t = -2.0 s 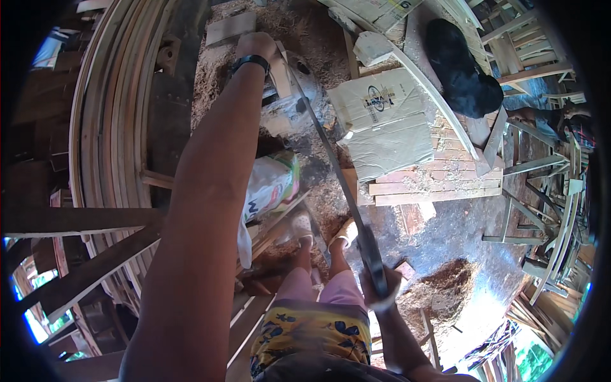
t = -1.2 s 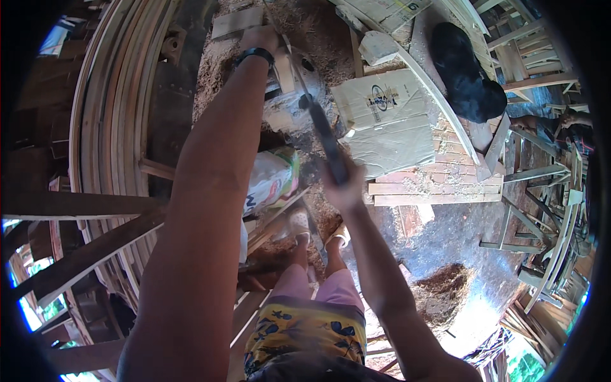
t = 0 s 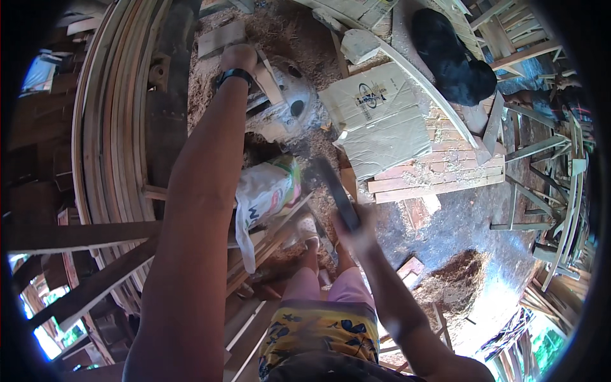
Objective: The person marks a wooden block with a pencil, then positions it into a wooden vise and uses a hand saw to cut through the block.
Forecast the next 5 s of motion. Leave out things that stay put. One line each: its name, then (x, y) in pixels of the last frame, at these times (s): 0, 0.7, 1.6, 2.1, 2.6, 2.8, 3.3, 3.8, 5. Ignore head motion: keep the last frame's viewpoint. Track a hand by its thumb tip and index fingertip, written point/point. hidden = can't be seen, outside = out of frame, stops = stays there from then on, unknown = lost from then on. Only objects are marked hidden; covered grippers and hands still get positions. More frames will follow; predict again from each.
hand saw with black handle: (307, 153) (295, 110) (316, 153) (279, 84) (289, 102) (285, 100) (275, 80) (324, 166) (333, 185)
right hand: (333, 205)/(338, 207) (318, 170)/(327, 176) (334, 212)/(342, 218) (305, 156)/(312, 160) (316, 172)/(324, 175) (309, 165)/(318, 169) (300, 141)/(307, 145) (345, 227)/(351, 232) (352, 255)/(356, 257)

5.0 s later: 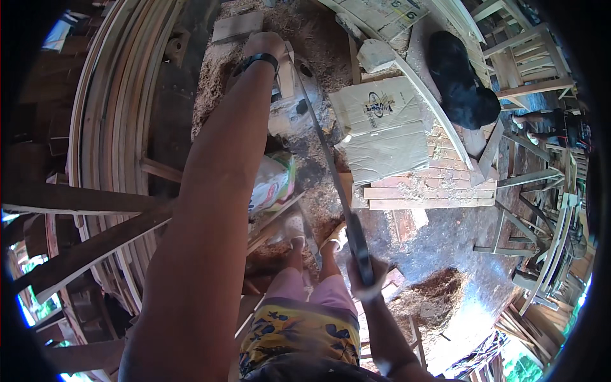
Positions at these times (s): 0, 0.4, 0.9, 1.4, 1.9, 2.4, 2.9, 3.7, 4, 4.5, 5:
hand saw with black handle: (337, 183) (311, 90) (347, 144) (322, 149) (320, 141) (314, 139) (307, 141) (305, 121) (313, 170) (307, 143) (296, 102)
left hand: (275, 36)/(273, 39) (275, 34)/(270, 37) (250, 57)/(245, 57) (260, 50)/(259, 57) (262, 47)/(261, 57) (265, 45)/(264, 58) (261, 50)/(262, 56) (255, 54)/(254, 59) (258, 48)/(259, 57) (261, 47)/(262, 56) (251, 47)/(258, 54)
right hand: (348, 255)/(352, 257) (322, 152)/(330, 159) (364, 241)/(368, 240) (333, 230)/(338, 228) (330, 226)/(332, 224) (328, 221)/(332, 220) (324, 225)/(348, 189) (325, 209)/(341, 174) (339, 271)/(356, 236) (324, 233)/(342, 196) (309, 186)/(328, 154)

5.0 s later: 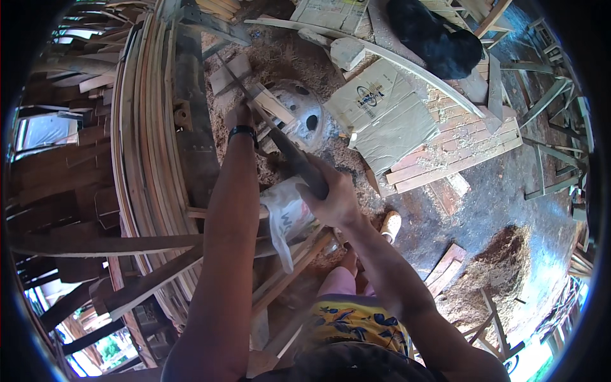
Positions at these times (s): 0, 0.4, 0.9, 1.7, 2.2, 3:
hand saw with black handle: (273, 129) (313, 182) (318, 186) (307, 173) (326, 196) (313, 171)
right hand: (308, 187)/(314, 157) (359, 258)/(365, 224) (366, 274)/(373, 236) (354, 247)/(360, 214) (369, 271)/(373, 242) (346, 234)/(351, 205)

